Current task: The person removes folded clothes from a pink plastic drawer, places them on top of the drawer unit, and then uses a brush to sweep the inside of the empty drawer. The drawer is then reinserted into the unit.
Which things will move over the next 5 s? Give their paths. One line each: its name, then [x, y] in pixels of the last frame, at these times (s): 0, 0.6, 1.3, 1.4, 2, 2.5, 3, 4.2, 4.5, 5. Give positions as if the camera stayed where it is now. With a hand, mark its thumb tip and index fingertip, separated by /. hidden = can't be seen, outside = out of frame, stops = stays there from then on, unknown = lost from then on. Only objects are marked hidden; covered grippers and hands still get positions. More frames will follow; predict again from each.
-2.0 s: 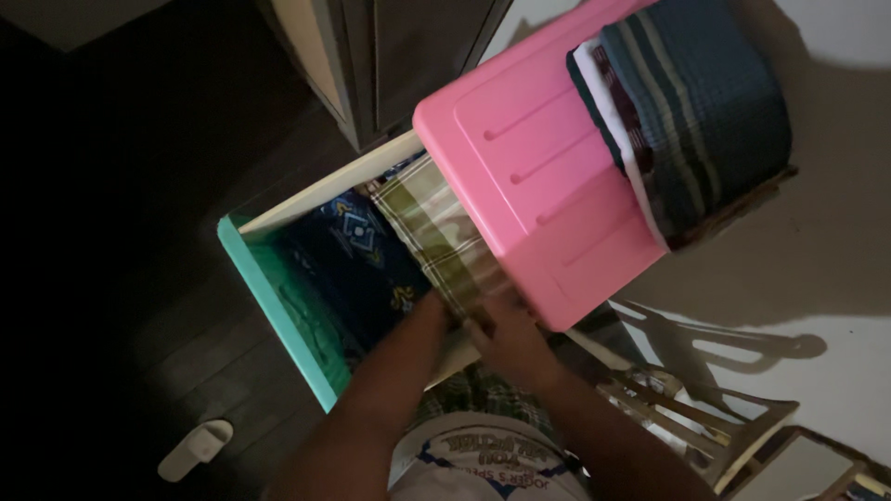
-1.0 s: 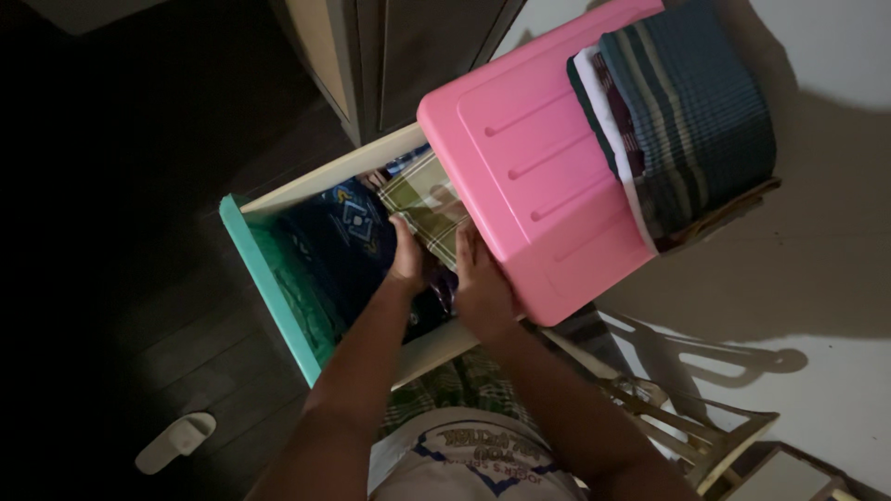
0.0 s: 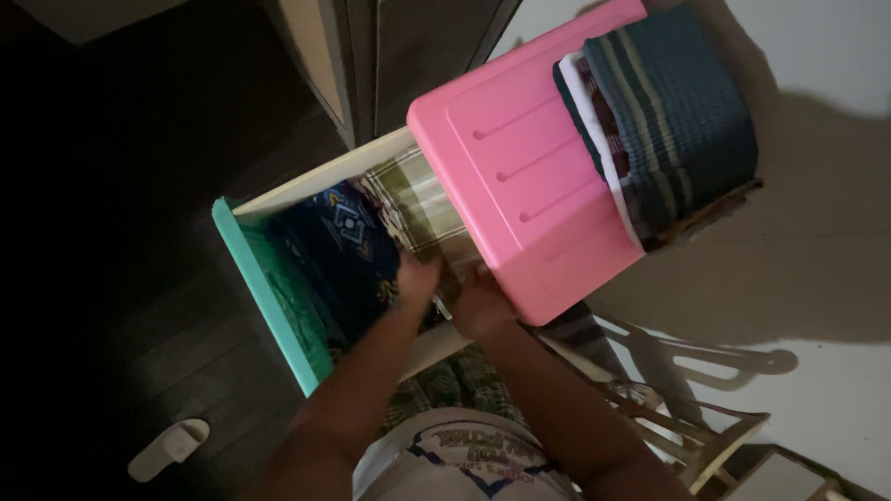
olive plaid folded cloth: [429, 223] [413, 207] [376, 199] stops
blue striped folded cloth: [671, 122] [671, 122] [671, 122] [696, 158] [707, 151] [731, 165] [674, 204] [304, 255] [288, 250] [310, 220]
left hand: [438, 252]/[420, 251] [465, 250]/[452, 219] [473, 255]/[472, 222] [439, 272]/[450, 237] [503, 242]/[511, 232] [680, 146]/[667, 141] [626, 173]/[639, 151] [303, 286]/[278, 266] [339, 300]/[328, 277] [353, 297]/[343, 319]
right hand: [455, 297]/[470, 271] [438, 329]/[444, 310] [592, 187]/[652, 146] [594, 178]/[654, 145] [690, 160]/[674, 148] [677, 195]/[668, 187] [719, 233]/[732, 208] [368, 264]/[375, 217] [364, 285]/[378, 227] [439, 243]/[442, 227]

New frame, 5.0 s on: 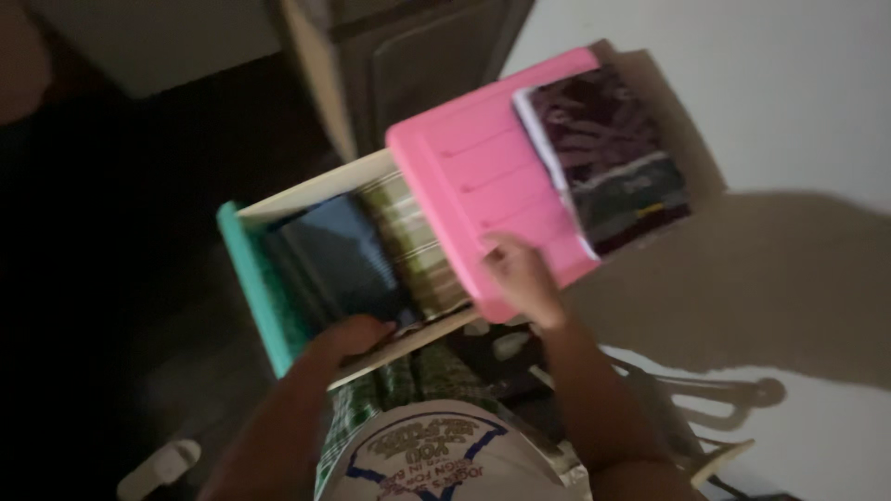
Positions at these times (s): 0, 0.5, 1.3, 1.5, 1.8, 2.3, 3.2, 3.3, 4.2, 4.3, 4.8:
maroon patterned folded cloth: [610, 157] [610, 157] [655, 166] [661, 159] [592, 214] [370, 270] [335, 278] [342, 275] [319, 298] stops
white folded cloth: [550, 164] [550, 164] [550, 164] [550, 164] [550, 164] [550, 164] [550, 164] [550, 164] [665, 171] [652, 172] [442, 273]
left hand: [393, 325]/[384, 349] [579, 270]/[584, 231] [640, 210]/[625, 215] [644, 203]/[642, 203] [558, 251]/[558, 256] [361, 354]/[350, 310] [372, 314]/[338, 282] [370, 300]/[341, 271] [576, 259]/[578, 235] [606, 241]/[601, 224] [436, 226]/[464, 213]
right hand: [477, 257]/[477, 244] [667, 217]/[693, 204] [707, 213]/[694, 217] [722, 258]/[689, 265] [650, 226]/[613, 229] [411, 261]/[389, 227] [391, 297]/[386, 268] [424, 274]/[419, 259] [685, 217]/[685, 191] [679, 220]/[677, 194] [469, 346]/[467, 300]

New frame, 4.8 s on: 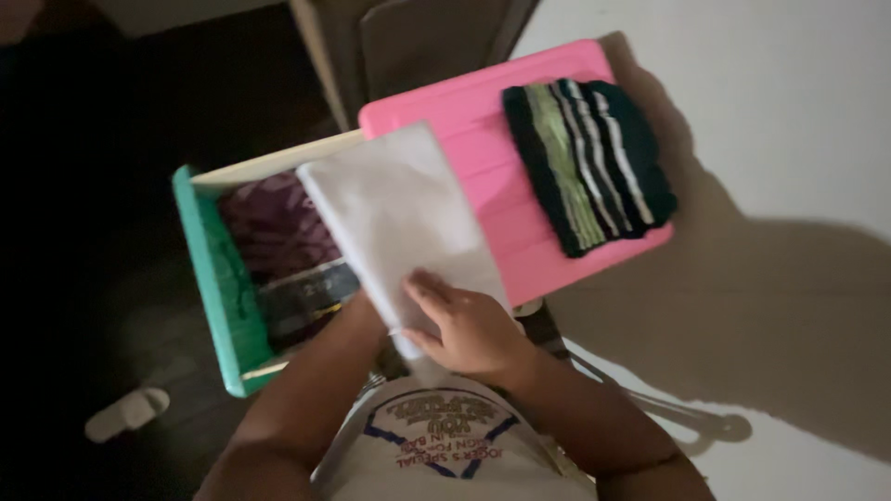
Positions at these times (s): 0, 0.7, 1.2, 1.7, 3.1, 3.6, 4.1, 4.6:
white folded cloth: [406, 244] [377, 240] [380, 239] [393, 245] hidden [361, 159] hidden hidden
dark green striped garment: [588, 164] [588, 164] [588, 164] [588, 164] [386, 238] [377, 245] [384, 234] [456, 233]
teal-fronted plastic drawer: [285, 262] [285, 262] [285, 262] [285, 262] [285, 262] [285, 262] [330, 250] [334, 258]
left hand: [410, 192]/[441, 182] [361, 180]/[391, 168] [366, 196]/[397, 192] [397, 230]/[361, 201] [286, 238]/[345, 229] [311, 282]/[297, 268] [297, 311]/[291, 321] [303, 335]/[300, 342]
right hand: [405, 326]/[411, 275] [435, 307]/[431, 275] [414, 317]/[407, 285] [524, 239]/[534, 215] [345, 329]/[348, 281] [364, 288]/[389, 237] [389, 281]/[408, 248] [394, 358]/[396, 327]

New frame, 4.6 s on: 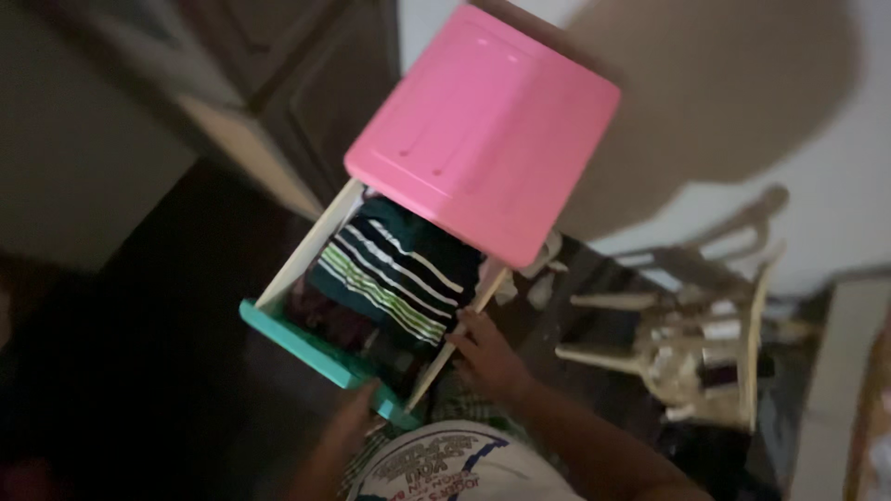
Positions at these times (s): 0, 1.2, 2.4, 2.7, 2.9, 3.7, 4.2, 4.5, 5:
teal-fronted plastic drawer: [373, 299] [471, 288] [476, 237] [483, 219] [491, 203] [490, 196] [473, 164] stops
left hand: [375, 379]/[375, 387] [364, 292]/[361, 291] [374, 223]/[368, 230] [383, 182]/[383, 193] [398, 146]/[404, 159] [420, 148]/[400, 142] [431, 216]/[422, 215] [475, 246]/[473, 228] [466, 244]/[471, 221]
right hand: [461, 362]/[450, 334] [513, 387]/[529, 381] [537, 313]/[550, 302] [547, 279]/[569, 259] [554, 253]/[585, 233] [555, 230]/[569, 223] [538, 187]/[554, 163] [518, 165]/[553, 131] [520, 158]/[550, 127]

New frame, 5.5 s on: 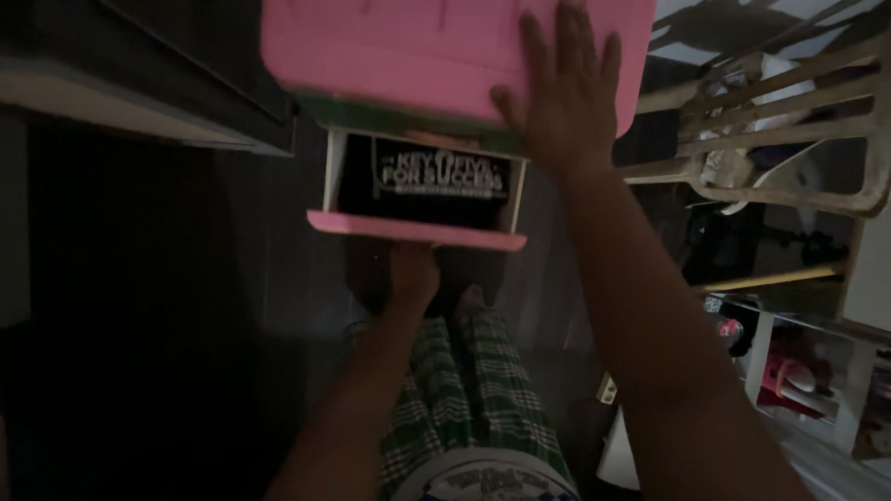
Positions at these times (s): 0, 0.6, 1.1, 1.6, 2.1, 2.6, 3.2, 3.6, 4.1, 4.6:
pink-fronted plastic drawer: [420, 195] [419, 214] [412, 222] [416, 217] [371, 253] stops
folded black printed T-shirt bundle: [439, 170] [439, 170] [439, 170] [439, 170] [439, 170] [439, 170] [439, 170] [292, 338] [295, 329] [254, 365]
left hand: [425, 256]/[428, 245] [420, 307]/[411, 283] [408, 309]/[401, 288] [408, 310]/[406, 285] [404, 337]/[392, 345] [359, 330]/[363, 323] [377, 310]/[366, 322] [365, 300]/[361, 306] [389, 300]/[366, 314] [344, 305]/[327, 301]
right hand: [494, 88]/[533, 14] [498, 79]/[536, 1] [495, 71]/outside [499, 69]/outside [414, 209]/[396, 182] [342, 370]/[327, 353] [375, 359]/[367, 343] [404, 361]/[396, 348] [395, 334]/[394, 323] [428, 347]/[430, 342]

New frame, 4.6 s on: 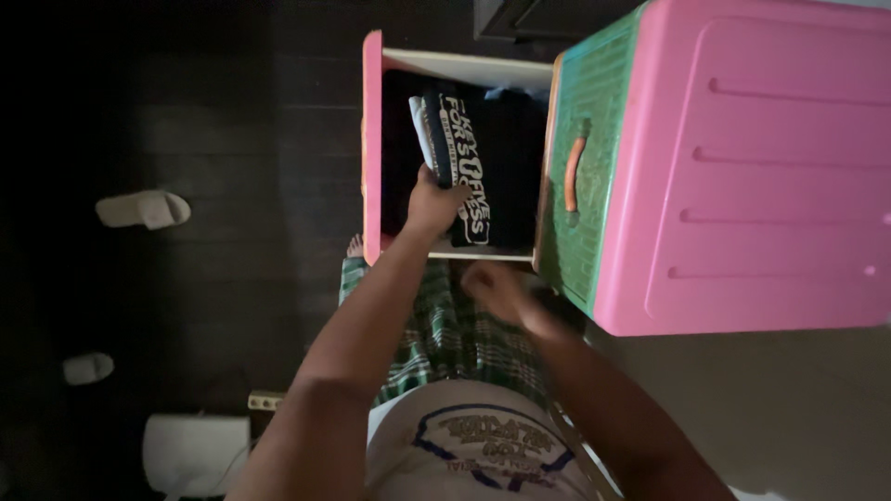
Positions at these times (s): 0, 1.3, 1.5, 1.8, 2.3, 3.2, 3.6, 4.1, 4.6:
folded black printed T-shirt bundle: [480, 167] [732, 185] outside [829, 92] [869, 112] [841, 126] stops
plain black folded garment: hidden hidden [451, 165] [451, 165] [451, 165] [451, 165] [437, 150] [357, 144] [637, 350]
left hand: [465, 187]/[443, 166] [758, 362]/[768, 222] outside [871, 173]/[838, 85] [424, 161]/[426, 147] [401, 176]/[381, 166] [422, 174]/[402, 159] [382, 158]/[377, 131] outside/[672, 436]
right hand: [467, 282]/[468, 280] outside outside outside [832, 140]/outside [519, 124]/[554, 87] [519, 111]/[544, 78] [525, 139]/[545, 104] outside/[767, 276]

